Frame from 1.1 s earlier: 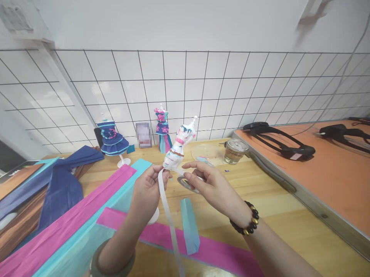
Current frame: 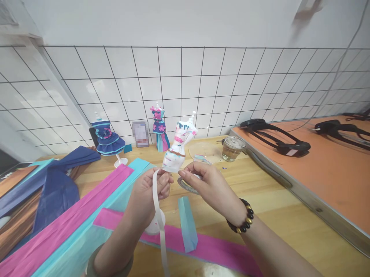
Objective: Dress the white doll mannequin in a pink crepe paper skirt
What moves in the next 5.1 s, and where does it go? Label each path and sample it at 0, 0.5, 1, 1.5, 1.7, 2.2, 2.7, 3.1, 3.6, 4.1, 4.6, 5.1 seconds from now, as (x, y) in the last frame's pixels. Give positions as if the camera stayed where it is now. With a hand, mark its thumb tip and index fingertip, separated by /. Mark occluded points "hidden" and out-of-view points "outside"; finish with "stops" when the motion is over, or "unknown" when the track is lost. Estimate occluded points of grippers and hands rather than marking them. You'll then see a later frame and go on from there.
white doll mannequin: (177, 149) (179, 150) (183, 154) (182, 156) (182, 156) (183, 151) (177, 151) (165, 146) (163, 144) (170, 146) (168, 147) (171, 149)
roll of double-sided tape: (190, 185) (192, 187) (194, 192) (192, 188) (192, 188) (191, 185) (187, 190) (184, 186) (189, 182) (191, 177) (191, 187) (190, 182)
white tape backing strip: (161, 223) (162, 223) (158, 225) (161, 226) (165, 226) (185, 224) (180, 225) (174, 224) (165, 225) (161, 224) (162, 224) (152, 225)
left hand: (169, 174)/(170, 180) (170, 175)/(170, 181) (175, 178)/(175, 183) (166, 168)/(166, 169) (164, 173)/(166, 178) (172, 176)/(172, 170) (167, 173)/(171, 174) (159, 169)/(161, 171) (160, 168)/(162, 166) (166, 173)/(166, 178) (165, 170)/(164, 179) (168, 173)/(165, 184)
right hand: (183, 172)/(187, 184) (182, 171)/(187, 183) (185, 175)/(178, 176) (183, 174)/(182, 180) (183, 172)/(183, 180) (182, 170)/(178, 173) (180, 173)/(176, 174) (180, 174)/(181, 180) (181, 179)/(178, 180) (186, 171)/(183, 174) (179, 183)/(177, 191) (185, 174)/(183, 181)

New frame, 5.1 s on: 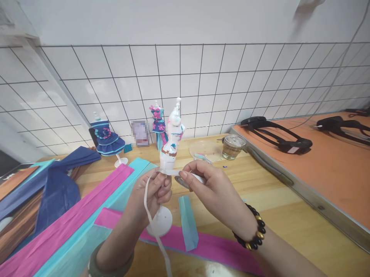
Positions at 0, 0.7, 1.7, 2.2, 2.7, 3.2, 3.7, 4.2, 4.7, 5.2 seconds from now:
white doll mannequin: (171, 148) (169, 153) (178, 158) (181, 156) (179, 155) (183, 150) (177, 153) (176, 155) (177, 158) (164, 153)
roll of double-sided tape: (190, 181) (191, 183) (192, 189) (189, 191) (191, 190) (192, 185) (188, 188) (188, 188) (181, 188) (166, 191)
white tape backing strip: (152, 225) (149, 229) (147, 232) (153, 232) (158, 237) (166, 249) (179, 225) stops
left hand: (167, 173)/(165, 184) (167, 179)/(172, 183) (167, 184)/(176, 188) (170, 179)/(175, 186) (157, 168)/(166, 170) (182, 201)/(187, 212) (172, 172)/(168, 164) (168, 174)/(165, 165) (166, 178)/(160, 168) (156, 168)/(151, 162)
right hand: (185, 173)/(183, 180) (184, 174)/(181, 180) (183, 179)/(173, 177) (183, 178)/(169, 174) (182, 175)/(173, 170) (185, 167)/(179, 163) (178, 172)/(170, 165) (177, 174)/(177, 167) (174, 178)/(173, 183) (169, 183)/(169, 195)

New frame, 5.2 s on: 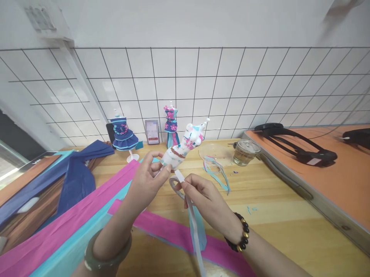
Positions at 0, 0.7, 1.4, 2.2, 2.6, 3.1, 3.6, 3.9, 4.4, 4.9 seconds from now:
white doll mannequin: (180, 152) (177, 157) (163, 156) (172, 161) (180, 168) (182, 170) (178, 167) (174, 163) (171, 161) (163, 157)
roll of double-sided tape: (180, 189) (172, 195) (159, 206) (163, 210) (164, 217) (165, 218) (165, 215) (166, 213) (167, 209) hidden
white tape backing strip: (194, 223) (189, 230) (177, 252) (186, 246) (188, 254) (188, 251) (182, 251) (186, 246) (190, 248) (186, 239)
yellow and black thread snips: (207, 194) (207, 194) (207, 194) (198, 182) (190, 190) (187, 190) (189, 189) (210, 190) (224, 207) (234, 207)
left hand: (172, 165)/(167, 159) (167, 173)/(170, 166) (164, 178)/(164, 164) (170, 186)/(173, 169) (176, 195)/(181, 179) (176, 198)/(179, 185) (175, 194)/(177, 184) (172, 189)/(173, 177) (171, 185)/(170, 174) (165, 180)/(164, 172)
right hand: (183, 182)/(182, 193) (176, 186)/(177, 197) (222, 212)/(218, 215) (206, 182)/(206, 186) (194, 185)/(213, 194) (190, 186)/(213, 191) (193, 185)/(208, 194) (215, 194)/(216, 197) (216, 204)/(211, 201) (172, 201)/(176, 211)

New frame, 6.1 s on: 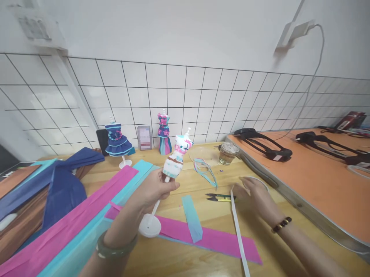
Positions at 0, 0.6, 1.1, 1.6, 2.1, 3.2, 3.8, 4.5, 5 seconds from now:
white doll mannequin: (176, 160) (184, 162) (181, 153) (137, 135) (124, 132) (148, 147) (167, 169) (170, 171) (172, 172)
white tape backing strip: (238, 231) (247, 250) stops
pink crepe paper strip with blue edge: (184, 232) (184, 232) (184, 232) (173, 230) (178, 235) (239, 172) (323, 220) outside (286, 276)
left hand: (182, 184)/(172, 180) (193, 188)/(187, 182) (181, 176)/(177, 158) (145, 158)/(136, 144) (132, 154)/(115, 140) (160, 164)/(155, 164) (176, 178)/(172, 175) (179, 189)/(171, 174) (161, 213)/(167, 200)
right hand: (238, 186)/(235, 182) (187, 179)/(183, 182) (189, 179)/(182, 169) (169, 232)/(166, 224) (153, 231)/(150, 232) (253, 114)/(248, 118) (290, 177)/(277, 185) outside (257, 231)/(241, 219)

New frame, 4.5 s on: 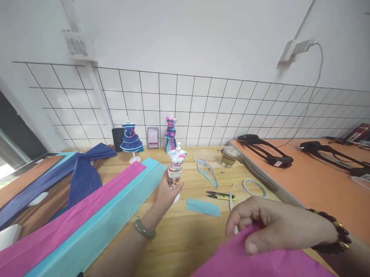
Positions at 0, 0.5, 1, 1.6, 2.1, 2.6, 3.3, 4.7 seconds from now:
white doll mannequin: (176, 165) (177, 166) (177, 166) (177, 166) (177, 166) (177, 166) (178, 158) (193, 146)
pink crepe paper strip with blue edge: (260, 260) (257, 236) (246, 226) (223, 242) (226, 212) (237, 210) (245, 198) (236, 188)
left hand: (182, 182)/(176, 170) (167, 196)/(171, 189) (187, 206)/(183, 208) (164, 193)/(162, 189) (175, 195)/(174, 186) (174, 194)/(171, 183) (181, 173)/(179, 175) (198, 175)/(195, 164)
right hand: (248, 257)/(230, 243) (242, 210)/(232, 204) (248, 205)/(235, 199) (253, 254)/(241, 247) (240, 193)/(235, 189) (184, 197)/(182, 199) (201, 183)/(204, 189) (197, 169)/(195, 172)

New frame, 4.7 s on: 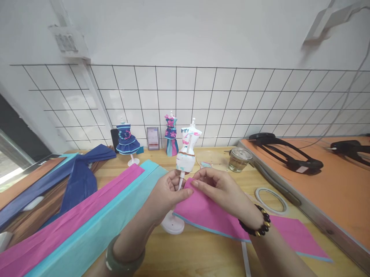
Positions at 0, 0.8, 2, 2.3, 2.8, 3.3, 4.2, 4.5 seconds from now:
white doll mannequin: (187, 153) (190, 155) stops
left hand: (195, 190)/(193, 173) (194, 181)/(196, 172) (198, 185)/(199, 177) (198, 185)/(199, 177) (199, 186)/(198, 179) (199, 188)/(198, 180) (190, 176)/(192, 181) (188, 175)/(183, 165)
right hand: (193, 181)/(192, 185) (194, 178)/(194, 180) (194, 177)/(197, 180) (194, 177)/(197, 179) (195, 176)/(198, 179) (195, 176)/(198, 179) (193, 175)/(196, 181) (191, 177)/(192, 171)

